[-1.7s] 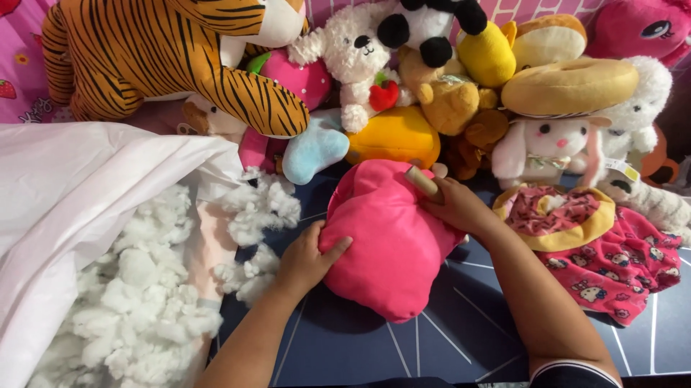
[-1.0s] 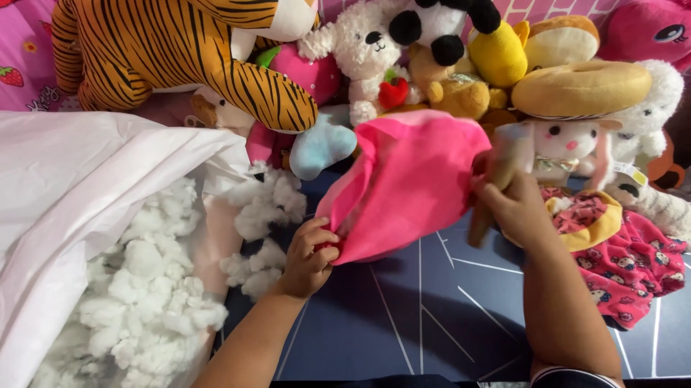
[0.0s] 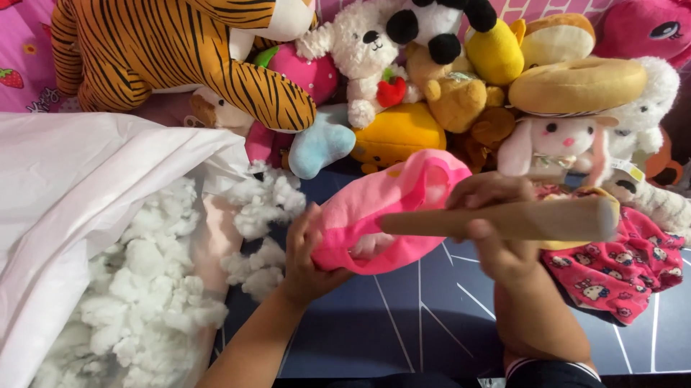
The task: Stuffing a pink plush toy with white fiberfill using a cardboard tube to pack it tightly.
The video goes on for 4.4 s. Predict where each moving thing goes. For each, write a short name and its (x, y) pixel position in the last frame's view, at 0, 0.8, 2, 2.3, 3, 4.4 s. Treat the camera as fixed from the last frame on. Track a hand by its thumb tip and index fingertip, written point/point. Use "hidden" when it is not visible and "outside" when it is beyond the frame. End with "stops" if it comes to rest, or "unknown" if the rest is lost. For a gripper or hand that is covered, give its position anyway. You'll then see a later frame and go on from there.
pink plush toy cover: (389, 212) (388, 216) (382, 221) (374, 225) (373, 216) (380, 210)
cardboard tube: (497, 223) (463, 221) (459, 220) (397, 197) (455, 190) (417, 214)
left hand: (362, 266)/(325, 232) (356, 266)/(333, 216) (317, 232)/(328, 231) (317, 226)/(324, 230) (307, 221)/(311, 243) (346, 239)/(346, 213)
right hand: (470, 223)/(467, 209) (441, 222)/(463, 201) (379, 220)/(382, 226) (369, 208)/(384, 211) (422, 186)/(439, 206) (388, 216)/(385, 219)

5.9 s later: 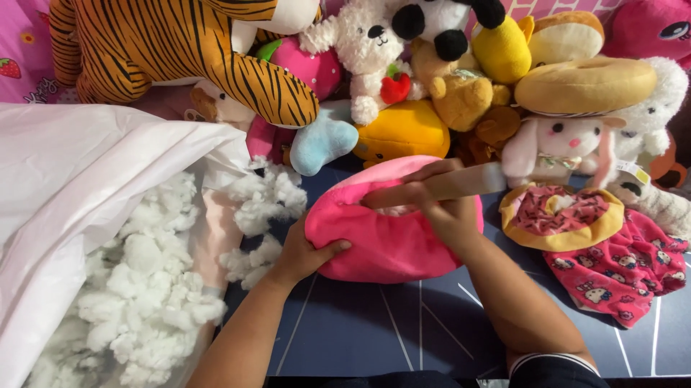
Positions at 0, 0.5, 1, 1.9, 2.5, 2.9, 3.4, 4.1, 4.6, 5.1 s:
pink plush toy cover: (387, 223) (387, 221) (386, 225) (376, 232) (377, 230) (385, 228) (394, 228) (390, 225) (395, 219) (381, 223)
cardboard tube: (434, 189) (427, 194) (433, 198) (415, 186) (430, 229) (471, 231) (574, 223) (400, 229) (394, 246) (402, 220)
left hand: (355, 248)/(336, 206) (346, 232)/(331, 206) (319, 229)/(321, 233) (311, 224)/(306, 232) (323, 241)/(312, 239) (322, 237)/(312, 235) (326, 240)/(313, 236) (326, 243)/(318, 239) (331, 239)/(325, 235) (329, 231)/(321, 228)
right hand: (409, 186)/(410, 184) (403, 193)/(410, 182) (397, 203)/(395, 201) (390, 197)/(406, 198) (427, 242)/(406, 205) (450, 244)/(432, 225) (646, 222)/(602, 192) (370, 243)/(371, 243) (356, 252)/(358, 252) (379, 221)/(391, 225)

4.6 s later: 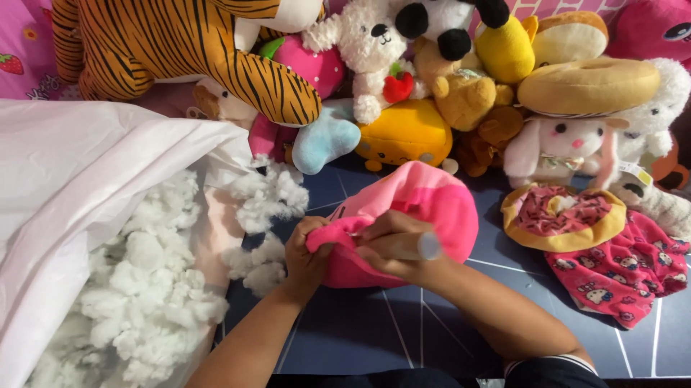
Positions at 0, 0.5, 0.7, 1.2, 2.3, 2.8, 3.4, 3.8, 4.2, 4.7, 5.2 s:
pink plush toy cover: (397, 219) (384, 223) (389, 227) (388, 227) (393, 234) (393, 225) (400, 217) (391, 231) (384, 232) (388, 235) (389, 235)
cardboard tube: (397, 246) (405, 220) (464, 211) (478, 199) (443, 217) (408, 228) (386, 239) (395, 219) (418, 210) (426, 195) (408, 197)
right hand: (359, 252)/(361, 252) (382, 221)/(393, 225) (424, 210)/(438, 231) (437, 191)/(455, 205) (413, 214)/(419, 213) (369, 236)/(374, 233) (345, 250)/(362, 255) (365, 233)/(383, 245) (386, 219)/(388, 224) (398, 212)/(405, 216) (394, 214)/(402, 205)

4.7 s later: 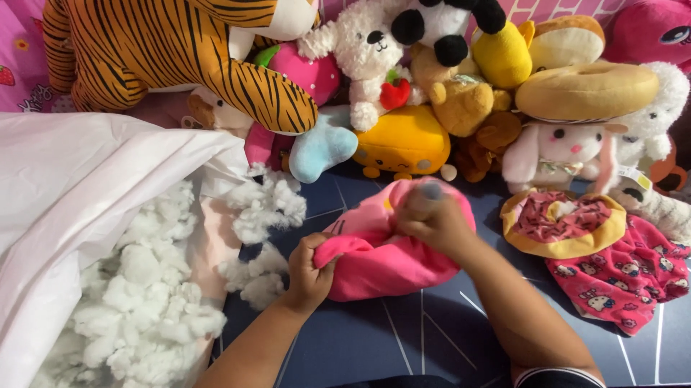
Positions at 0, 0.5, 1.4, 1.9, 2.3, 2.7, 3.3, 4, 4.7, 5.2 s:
pink plush toy cover: (387, 244) (388, 243) (386, 244) (388, 242) (386, 238) (383, 236) (383, 233) (385, 236) (391, 230) (389, 231)
cardboard tube: (424, 203) (406, 204) (402, 232) (405, 224) (450, 234) (427, 223) (452, 230) (445, 218) (414, 225) (431, 236)
left hand: (341, 251)/(332, 242) (340, 251)/(329, 244) (338, 256)/(329, 249) (342, 254)/(332, 245) (329, 251)/(321, 237) (326, 249)/(318, 238) (328, 254)/(324, 243) (332, 258)/(323, 250) (330, 257)/(326, 259) (331, 255)/(329, 255)
right hand: (396, 220)/(403, 224) (393, 222)/(401, 213) (369, 239)/(372, 238) (378, 228)/(374, 238) (414, 229)/(422, 231) (405, 221)/(406, 224) (417, 227)/(416, 225) (417, 220)/(419, 217) (382, 230)/(380, 241) (396, 236)/(396, 232)

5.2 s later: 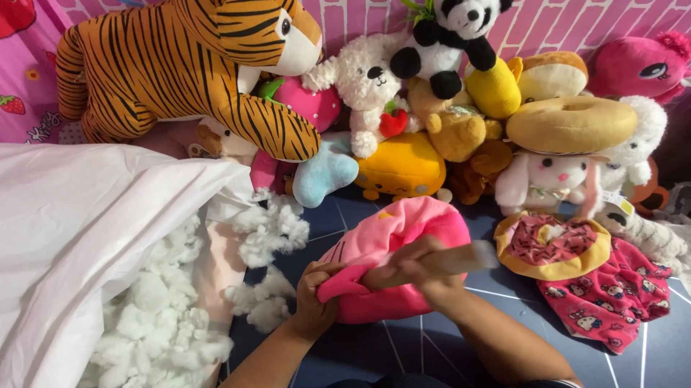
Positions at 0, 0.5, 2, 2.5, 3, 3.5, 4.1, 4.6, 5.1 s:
cardboard tube: (432, 265) (438, 269) (469, 245) (454, 269) (450, 271) (461, 258) (418, 273) (406, 257) (402, 259)
right hand: (399, 265)/(399, 261) (407, 265)/(405, 264) (439, 236)/(438, 232) (420, 263)/(412, 260) (417, 265)/(409, 258) (420, 245)/(417, 243) (391, 273)/(388, 270) (382, 267)/(378, 266) (377, 261)/(379, 257)

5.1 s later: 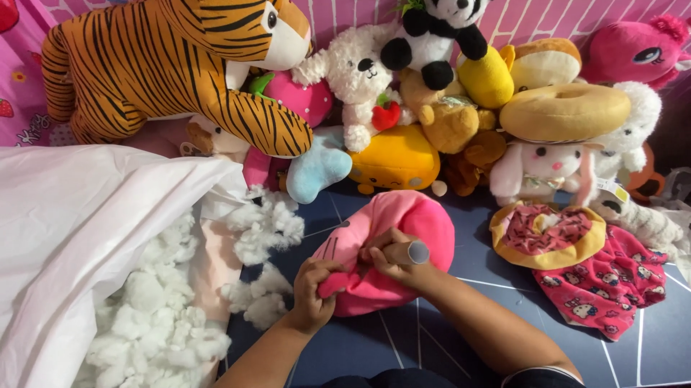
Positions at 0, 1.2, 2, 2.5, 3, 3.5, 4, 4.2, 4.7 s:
cardboard tube: (396, 253) (436, 252) (403, 230) (422, 221) (407, 216) (413, 247) (419, 255) (431, 243) (435, 225)
left hand: (340, 282)/(330, 279) (343, 285)/(335, 285) (343, 291)/(334, 284) (345, 286)/(336, 284) (364, 309)/(344, 302) (355, 302)/(348, 300) (359, 306)/(343, 293) stops
right hand: (371, 256)/(373, 251) (412, 246)/(413, 247) (383, 233)/(391, 233) (401, 218)/(409, 218) (391, 228)/(404, 240) (386, 251)/(388, 252) (392, 256)/(392, 259) (408, 241)/(409, 243) (405, 227)/(404, 234)

